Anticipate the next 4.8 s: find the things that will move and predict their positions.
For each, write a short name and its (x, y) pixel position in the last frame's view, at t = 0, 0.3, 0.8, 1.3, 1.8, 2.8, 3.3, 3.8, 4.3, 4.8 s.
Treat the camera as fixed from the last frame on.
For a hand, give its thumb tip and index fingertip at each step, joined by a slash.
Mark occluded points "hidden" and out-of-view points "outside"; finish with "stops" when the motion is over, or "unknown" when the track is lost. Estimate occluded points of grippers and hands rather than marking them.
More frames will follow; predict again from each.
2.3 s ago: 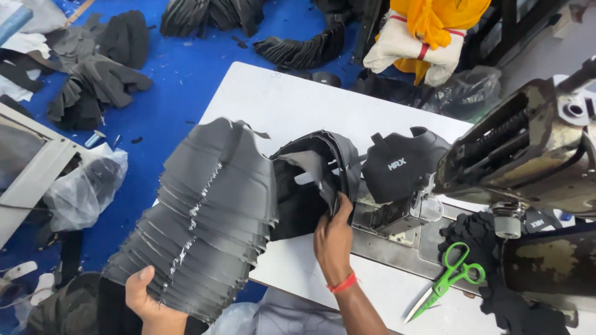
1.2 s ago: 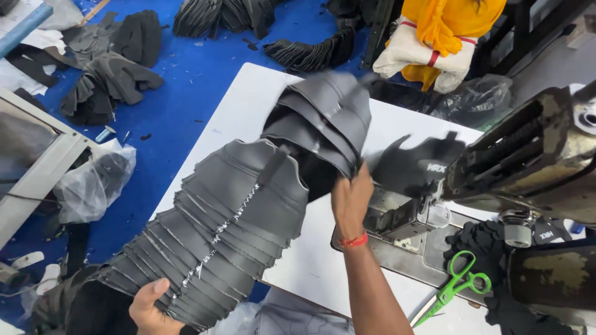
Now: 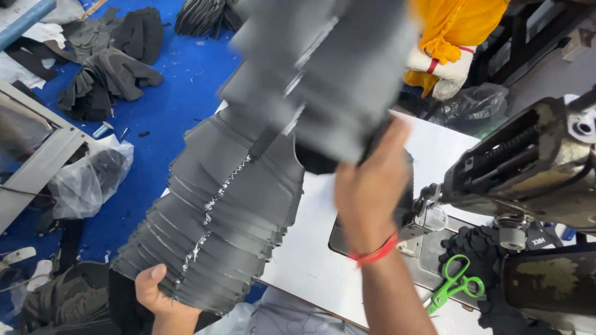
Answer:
large stack of black shoe uppers: (219, 214) (228, 195) (248, 223) (250, 217) (235, 203) (216, 156) (223, 161) (216, 151) stops
small stack of black shoe uppers: (317, 74) (277, 112) hidden hidden hidden hidden hidden hidden hidden hidden
small green thread snips: hidden hidden hidden hidden hidden (393, 303) (380, 326) (388, 312) stops
left hand: (156, 270)/(173, 225) (173, 273)/(184, 230) (255, 263)/(250, 237) (251, 289)/(261, 271) (259, 230)/(255, 218) (237, 150)/(230, 142) (253, 211)/(232, 187) (235, 202)/(225, 178) (299, 256)/(294, 239) (301, 254)/(295, 237)
right hand: (355, 148)/(384, 114) (306, 185)/(324, 159) (324, 231)/(324, 222) (343, 139)/(350, 134) (300, 137)/(309, 129) (382, 294)/(382, 282) (376, 314)/(376, 300) (380, 300)/(381, 289) stops

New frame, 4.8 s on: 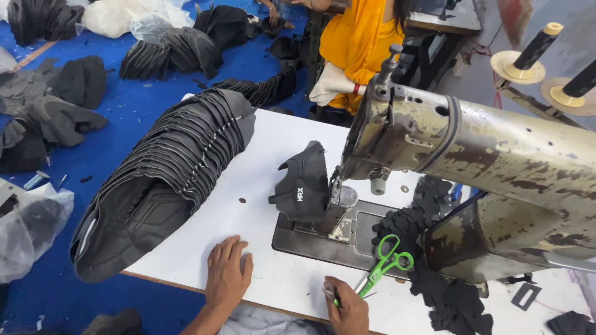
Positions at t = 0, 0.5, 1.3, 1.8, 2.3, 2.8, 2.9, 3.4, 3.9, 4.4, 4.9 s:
black shoe upper with HRX logo: (304, 185) (304, 185) (316, 168) (313, 173) (308, 170) stops
green-handled scissors: (383, 266) (383, 266) (383, 266) (383, 266) (383, 266) (383, 266) (378, 265) (364, 265) (442, 291) (514, 315) (505, 296)
small green thread snips: (333, 297) (334, 297) (331, 296) (329, 294) (325, 296) (347, 300) (357, 292) (358, 276) hidden hidden hidden
left hand: (250, 257)/(244, 242) (168, 217)/(185, 204) (294, 189)/(291, 190) (295, 192)/(292, 183) (286, 201)/(285, 199) stops
right hand: (328, 291)/(330, 277) (328, 293)/(330, 278) (327, 294)/(328, 280) (325, 294)/(326, 280) (325, 300)/(324, 277) (345, 297)/(339, 279) (361, 298)/(351, 272) (371, 282)/(362, 261) outside (525, 304)/(537, 312) (380, 325)/(385, 320)

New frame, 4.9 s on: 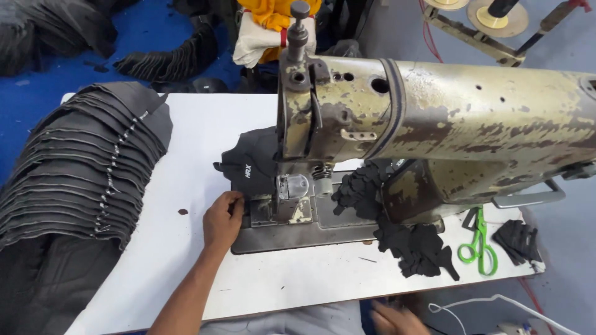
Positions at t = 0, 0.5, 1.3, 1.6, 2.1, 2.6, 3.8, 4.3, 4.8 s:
large stack of black shoe uppers: (74, 205) (74, 205) (74, 205) (74, 205) (74, 205) (71, 220) (35, 225) stops
small green thread snips: hidden (368, 205) (338, 259) (323, 286) (292, 304) (319, 284) (377, 266) (380, 264) (388, 261)
small black HRX logo patch: hidden hidden (340, 219) (311, 237) (269, 305) (297, 283) (355, 268) (353, 263) (347, 251)
black shoe upper with heel strap: hidden hidden hidden hidden hidden hidden (218, 255) (267, 297) (286, 279)
left hand: (240, 201)/(238, 196) (237, 199)/(237, 195) (277, 245)/(282, 242) (300, 264)/(306, 260) (249, 311)/(253, 307) (71, 288)/outside (273, 295)/(252, 261) outside/(242, 326) (276, 281)/(273, 257)
right hand: (364, 301)/(367, 294) (362, 206)/(372, 200) (348, 239)/(344, 233) (321, 271)/(314, 259) (283, 309)/(284, 294) (304, 280)/(307, 274) (360, 265)/(366, 264) (355, 297)/(355, 296) (360, 257)/(362, 253)

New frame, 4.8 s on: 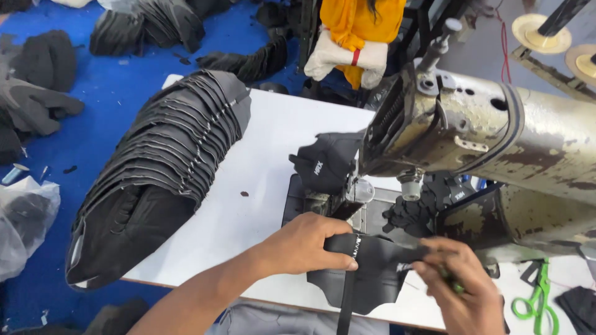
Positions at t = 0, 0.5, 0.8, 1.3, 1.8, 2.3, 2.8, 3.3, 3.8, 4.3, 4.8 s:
small green thread snips: (451, 280) (404, 296) (404, 293) (402, 290) (408, 242) (400, 249) (392, 249) (393, 247) (381, 223) hidden hidden
small black HRX logo patch: (408, 262) (365, 279) (366, 280) (362, 278) (354, 265) (355, 268) (349, 269) (346, 266) (339, 235) (339, 203) (341, 200)
black shoe upper with heel strap: (359, 270) (363, 274) (363, 275) (360, 273) (352, 269) (353, 274) (348, 275) (344, 270) (337, 241) (339, 210) (342, 209)
left hand: (353, 268)/(346, 248) (356, 263)/(354, 251) (356, 268)/(351, 263) (362, 265)/(352, 259) (353, 249)/(344, 246) (351, 254)/(346, 248) (346, 255)/(339, 247) (342, 252)/(335, 246) (336, 221)/(330, 222) (336, 189)/(334, 193) (339, 187)/(337, 190)
right hand: (421, 271)/(423, 267) (373, 286)/(391, 268) (372, 284)/(391, 269) (376, 281)/(387, 272) (383, 244)/(384, 243) (361, 264)/(388, 245) (354, 270)/(382, 245) (355, 266)/(378, 245) (349, 237)/(373, 214) (351, 204)/(362, 184) (354, 204)/(361, 188)

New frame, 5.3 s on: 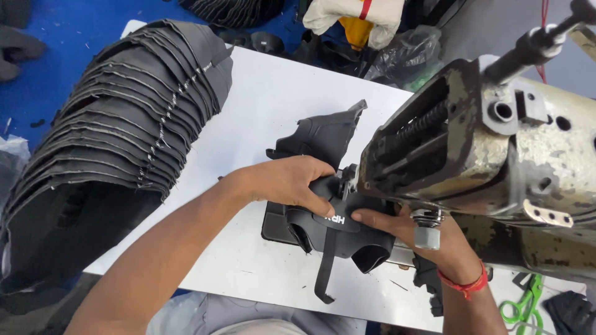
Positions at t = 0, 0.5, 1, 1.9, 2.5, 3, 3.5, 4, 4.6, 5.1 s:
black shoe upper with HRX logo: (321, 138) (321, 138) (321, 138) (321, 138) (321, 138) (321, 138) (321, 138) (321, 138) (321, 138) (272, 157)
small green thread snips: hidden hidden (387, 213) (381, 225) (380, 234) (380, 241) (373, 242) (369, 239) (423, 270) (368, 243)
small black HRX logo patch: (337, 215) (344, 207) (346, 197) (329, 195) (320, 186) (321, 200) (325, 203) (326, 200) (319, 234) (319, 234)
black shoe upper with heel strap: (339, 226) (345, 220) (339, 215) (329, 221) (338, 193) (328, 193) (330, 195) (327, 193) (322, 223) (322, 223)
left hand: (328, 217)/(327, 204) (324, 202)/(336, 177) (325, 169)/(317, 133) (333, 200)/(334, 162) (325, 192)/(331, 175) (328, 210)/(325, 179) (328, 218)/(324, 182) (326, 212)/(323, 176) (280, 180)/(268, 166) (271, 179)/(254, 171)
right hand: (380, 228)/(361, 215) (356, 217)/(360, 201) (382, 227)/(357, 203) (362, 213)/(381, 202) (391, 199)/(390, 197) (371, 233)/(372, 205) (374, 228)/(372, 205) (374, 228)/(370, 203) (400, 245)/(409, 251) (401, 210)/(420, 204)

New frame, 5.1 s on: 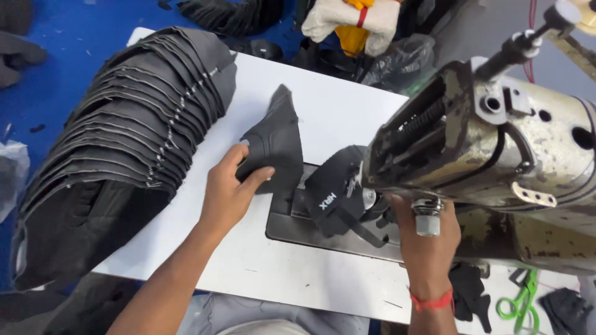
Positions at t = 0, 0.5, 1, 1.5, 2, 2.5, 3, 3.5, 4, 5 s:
black shoe upper with HRX logo: (275, 149) (259, 145) (309, 76) hidden hidden hidden hidden hidden hidden hidden
small green thread snips: (367, 228) (311, 201) (383, 278) (388, 256) (396, 224) (380, 219) (384, 209) (386, 209) (387, 206) (404, 217)
small black HRX logo patch: (330, 200) (330, 200) (330, 200) (334, 210) (314, 198) (316, 195) (316, 197) (321, 194) (324, 194) (339, 198)
black shoe upper with heel strap: (337, 193) (337, 193) (337, 193) (339, 206) (321, 202) (321, 197) (321, 196) (325, 193) (329, 192) (344, 196)
left hand: (274, 169)/(257, 161) (255, 195)/(245, 179) (264, 185)/(253, 129) (334, 211)/(334, 179) (332, 205)/(326, 183) (330, 206)/(326, 182) (340, 212)/(328, 183) stops
right hand: (398, 198)/(416, 191) (301, 212)/(329, 209) (371, 264)/(380, 252) (404, 218)/(391, 211) (370, 227)/(365, 215) (351, 216)/(361, 220) (358, 202)/(364, 210) (358, 206)/(364, 212) (359, 202)/(366, 207) (372, 213)/(381, 208)

